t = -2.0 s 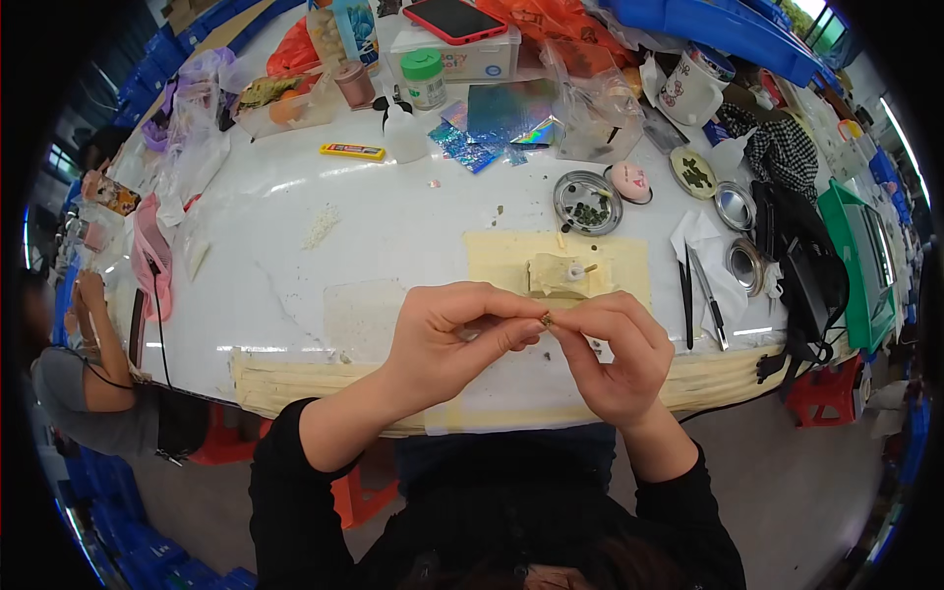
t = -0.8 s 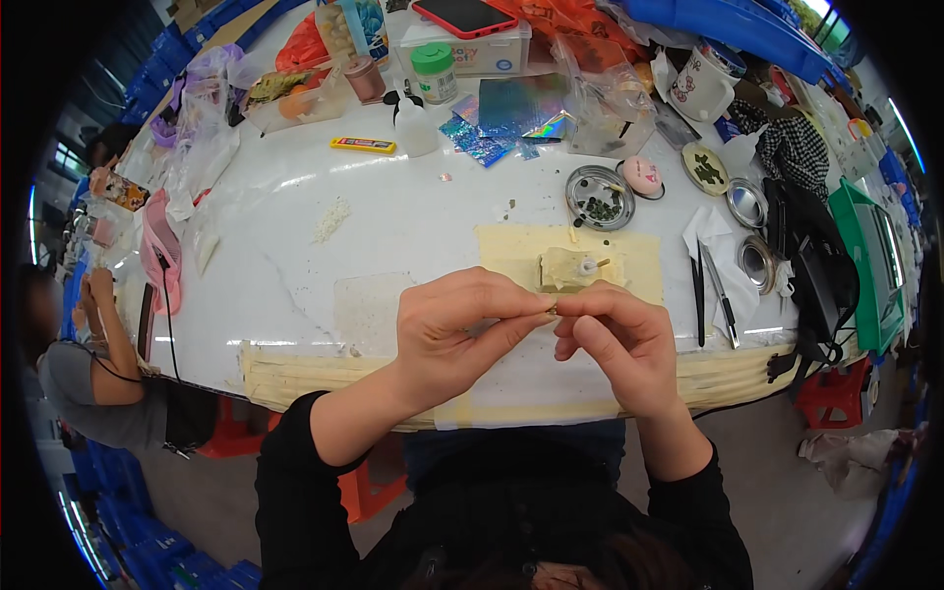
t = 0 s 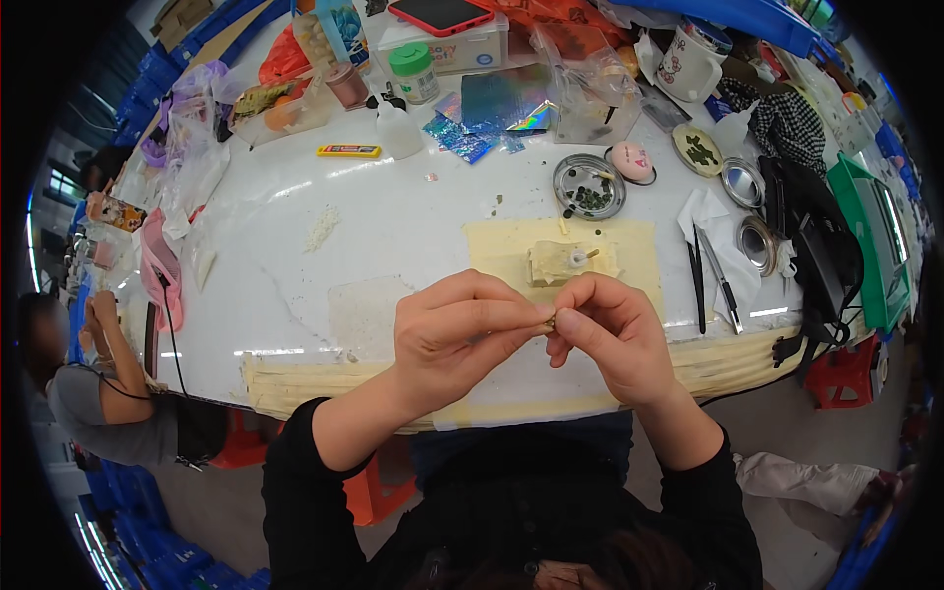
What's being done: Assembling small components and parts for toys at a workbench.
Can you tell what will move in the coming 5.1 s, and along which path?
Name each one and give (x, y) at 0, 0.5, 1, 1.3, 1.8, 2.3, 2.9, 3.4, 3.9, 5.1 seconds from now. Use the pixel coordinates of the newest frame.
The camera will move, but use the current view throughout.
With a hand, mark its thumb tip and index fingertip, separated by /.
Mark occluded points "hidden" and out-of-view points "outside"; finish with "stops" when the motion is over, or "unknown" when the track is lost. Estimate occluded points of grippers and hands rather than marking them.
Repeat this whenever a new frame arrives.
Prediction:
tiny green and metal component: (552, 320) (555, 321) (551, 316) (547, 312) (537, 308) (537, 305) (542, 304) (541, 310) (550, 319) (554, 321)
left hand: (533, 329)/(545, 310) (530, 329)/(541, 311) (530, 327)/(538, 312) (523, 325)/(528, 307) (526, 314)/(528, 300) (524, 314)/(526, 299) (526, 312)/(526, 299) (526, 314)/(528, 304) (532, 326)/(537, 308) (534, 324)/(543, 307)
right hand: (564, 318)/(550, 319) (564, 320)/(555, 317) (560, 316)/(567, 308) (561, 315)/(564, 303) (557, 328)/(546, 306) (556, 333)/(546, 302) (556, 331)/(553, 299) (560, 330)/(555, 308) (559, 329)/(556, 317) (561, 321)/(559, 322)

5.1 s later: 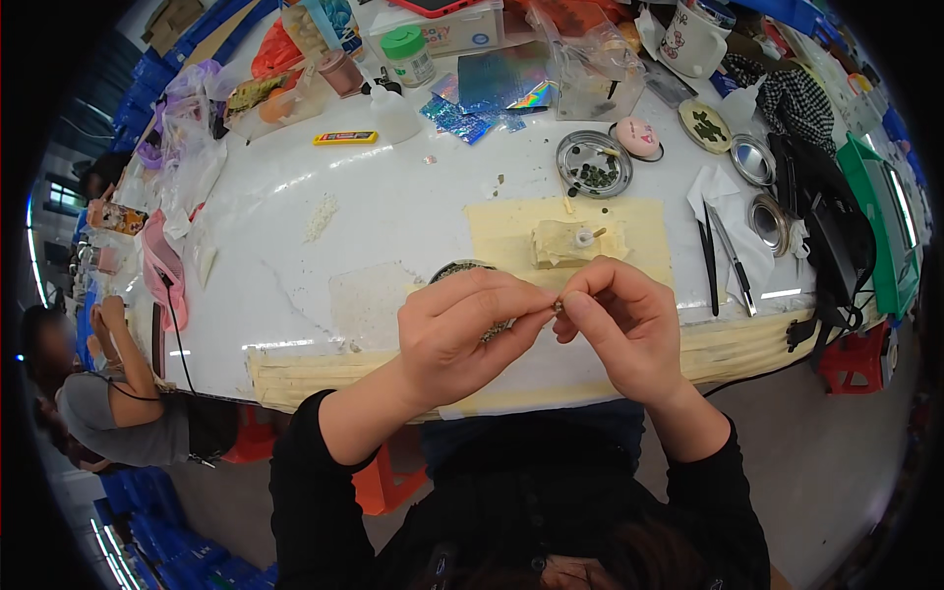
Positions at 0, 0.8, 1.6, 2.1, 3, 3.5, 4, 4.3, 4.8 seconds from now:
right hand: (567, 305)/(565, 306) (567, 305)/(561, 308) (562, 298)/(571, 288) (557, 298)/(568, 287) (567, 305)/(574, 301) (567, 304)/(574, 300) (566, 305)/(572, 301) (563, 307)/(573, 301) (562, 311)/(564, 306)

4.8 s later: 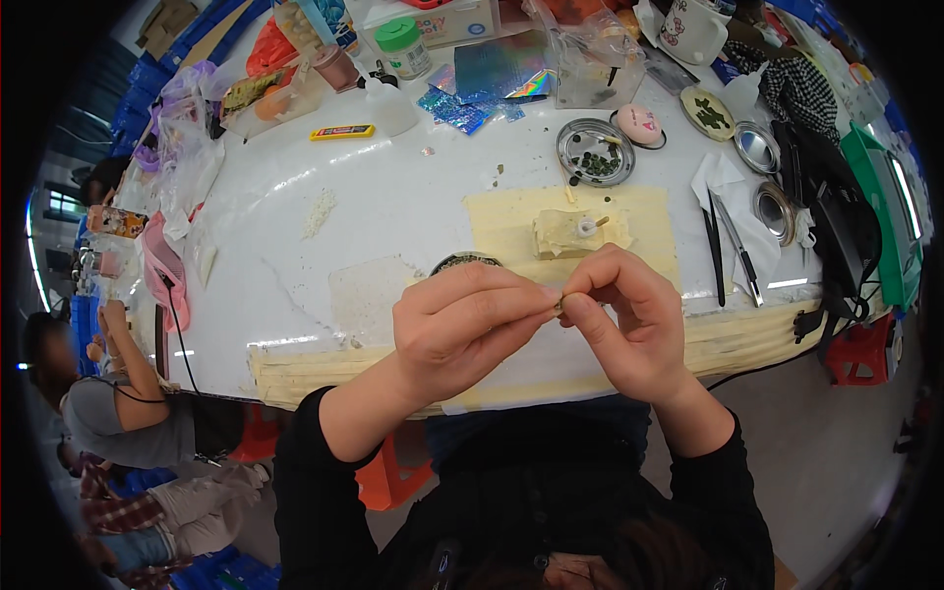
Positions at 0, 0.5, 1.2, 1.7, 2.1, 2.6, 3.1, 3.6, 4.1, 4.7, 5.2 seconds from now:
tiny green and metal component: (559, 305) (557, 307) (557, 303) (555, 302) (558, 304) (557, 297) (556, 298) (557, 295) (557, 284) (555, 282) (557, 329)
needle applicator with yellowish handle: (602, 221) (602, 221) (602, 221) (602, 221) (602, 221) (602, 221) (602, 221) (602, 221) (604, 215) (628, 252) (671, 230)
left hand: (541, 311)/(548, 291) (537, 312)/(542, 297) (541, 308)/(549, 290) (546, 310)/(545, 291) (546, 308)/(540, 296) (543, 303)/(542, 291) (541, 300)/(545, 288) (539, 297)/(548, 287) (537, 292)/(546, 277) (537, 290)/(546, 274) (536, 334)/(549, 327)
right hand: (566, 303)/(568, 297) (567, 305)/(563, 303) (564, 303)/(560, 301) (566, 303)/(562, 301) (566, 305)/(562, 303) (565, 297)/(567, 292) (566, 299)/(565, 295) (586, 284)/(592, 272) (609, 227)/(616, 214) (639, 247)/(642, 240) (699, 224)/(690, 218)

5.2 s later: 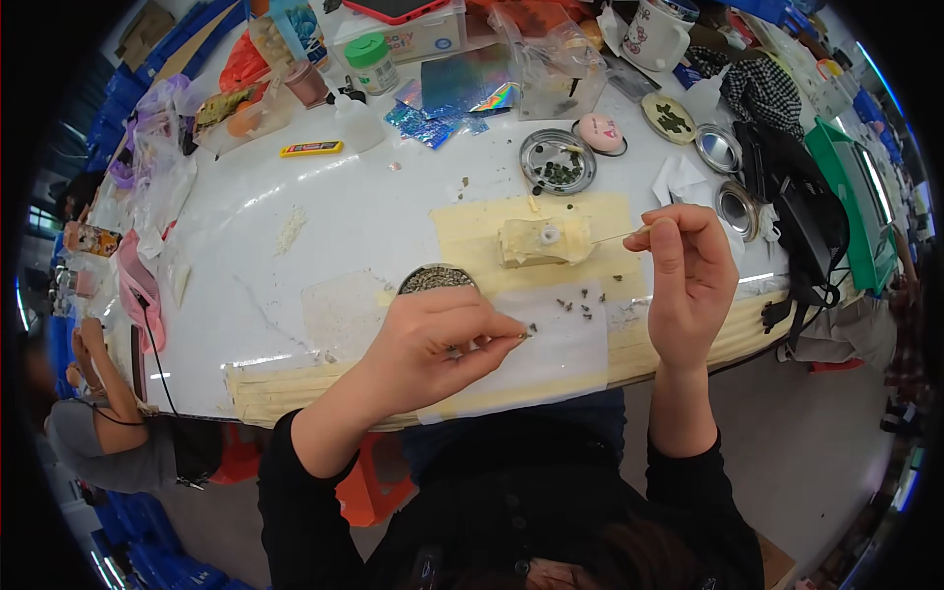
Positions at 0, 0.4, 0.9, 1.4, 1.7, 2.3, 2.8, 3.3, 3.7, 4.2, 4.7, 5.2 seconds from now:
tiny green and metal component: (525, 335) (501, 354) hidden hidden hidden hidden hidden hidden hidden hidden hidden (502, 352)
needle applicator with yellowish handle: (631, 233) (748, 263) (763, 253) (744, 254) (744, 245) (742, 245) (749, 249) (742, 246) (766, 247) (786, 279) (742, 280) (750, 276)
white tissue: (732, 243) (732, 243) (739, 247) (737, 271) (731, 277) (727, 275) (714, 267) (719, 272) (706, 267) (722, 272) (692, 288) (699, 269)
left hand: (505, 340)/(517, 333) (480, 355)/(490, 349) (724, 247)/(724, 234) (736, 261)/(724, 253) (731, 273)/(723, 260) (725, 267)/(715, 251) (720, 265)/(713, 247) (724, 260)/(714, 255) (713, 255)/(706, 240) (721, 259)/(713, 249) (695, 270)/(692, 258) (491, 365)/(492, 353)
right hand: (659, 225)/(649, 220) (770, 261)/(761, 257) (775, 255)/(764, 256) (755, 234)/(749, 241) (761, 229)/(750, 234) (761, 233)/(747, 238) (777, 236)/(760, 242) (765, 233)/(748, 237) (789, 241)/(774, 240) (803, 275)/(786, 271) (765, 262)/(741, 261) (777, 268)/(757, 265)

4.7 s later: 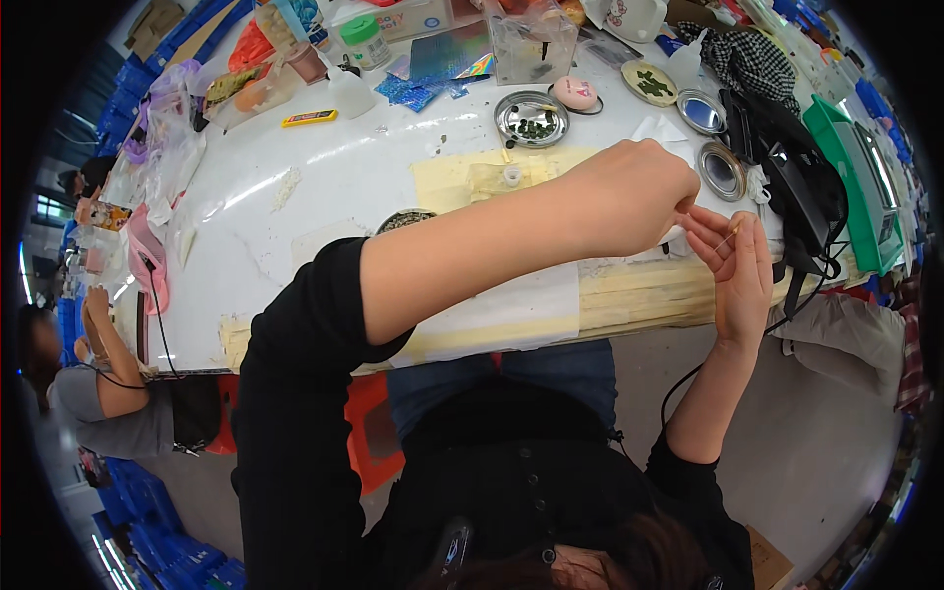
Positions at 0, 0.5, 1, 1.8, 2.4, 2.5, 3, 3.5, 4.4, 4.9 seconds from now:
tiny green and metal component: hidden (474, 292) (499, 245) (476, 221) (477, 232) (474, 232) (477, 234) (470, 235) (457, 251) (460, 248)
needle applicator with yellowish handle: (729, 236) (732, 224) (590, 180) (527, 162) stops
white tissue: (671, 236) (673, 215) stops
holographic sticker sheet: (450, 55) (450, 55) (450, 55) (450, 55) (450, 55) (450, 55) (450, 55) (450, 55) (425, 50) outside
left hand: (671, 216)/(669, 205) (464, 305)/(464, 292) (480, 257)/(484, 242) (457, 227)/(477, 219) (462, 245)/(470, 225) (462, 243)/(468, 223) (460, 242)/(461, 226) (458, 241)/(459, 226) (441, 254)/(444, 239) (446, 250)/(447, 235)
right hand: (752, 218)/(727, 217) (761, 216)/(740, 215) (607, 163)/(613, 166) (494, 230)/(483, 203) (501, 239)/(491, 219) (498, 239)/(487, 220) (492, 240)/(495, 227) (487, 241)/(492, 227) (448, 86)/(443, 80) outside

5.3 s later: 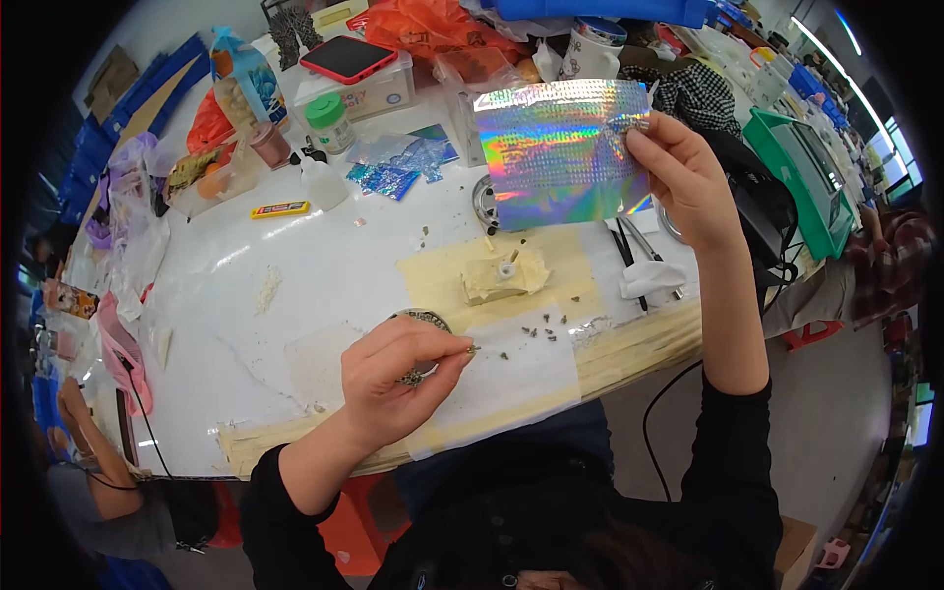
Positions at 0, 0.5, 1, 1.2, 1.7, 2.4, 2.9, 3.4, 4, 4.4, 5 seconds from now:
tiny green and metal component: (474, 348) (448, 358) (457, 340) (446, 326) (440, 322) (450, 330) (449, 330) (447, 329) (452, 334) (469, 333) (442, 315)
holographic sticker sheet: (565, 153) (551, 267) (519, 297) (511, 295) (506, 295) (509, 298) (509, 298) (508, 298) (518, 288) (422, 85) (397, 153)
left hand: (455, 354)/(459, 345) (441, 363)/(447, 351) (443, 354)/(447, 334) (432, 341)/(438, 326) (428, 339)/(431, 325) (437, 344)/(438, 329) (435, 346)/(436, 330) (436, 345)/(435, 327) (439, 346)/(437, 332) (446, 347)/(452, 334) (425, 329)/(430, 314)
right hand: (631, 134)/(608, 124) (625, 245)/(602, 229) (591, 266)/(569, 257) (586, 269)/(560, 260) (588, 278)/(562, 272) (592, 280)/(563, 271) (590, 281)/(563, 280) (593, 276)/(565, 284) (587, 273)/(574, 253) (458, 87)/(456, 63) outside

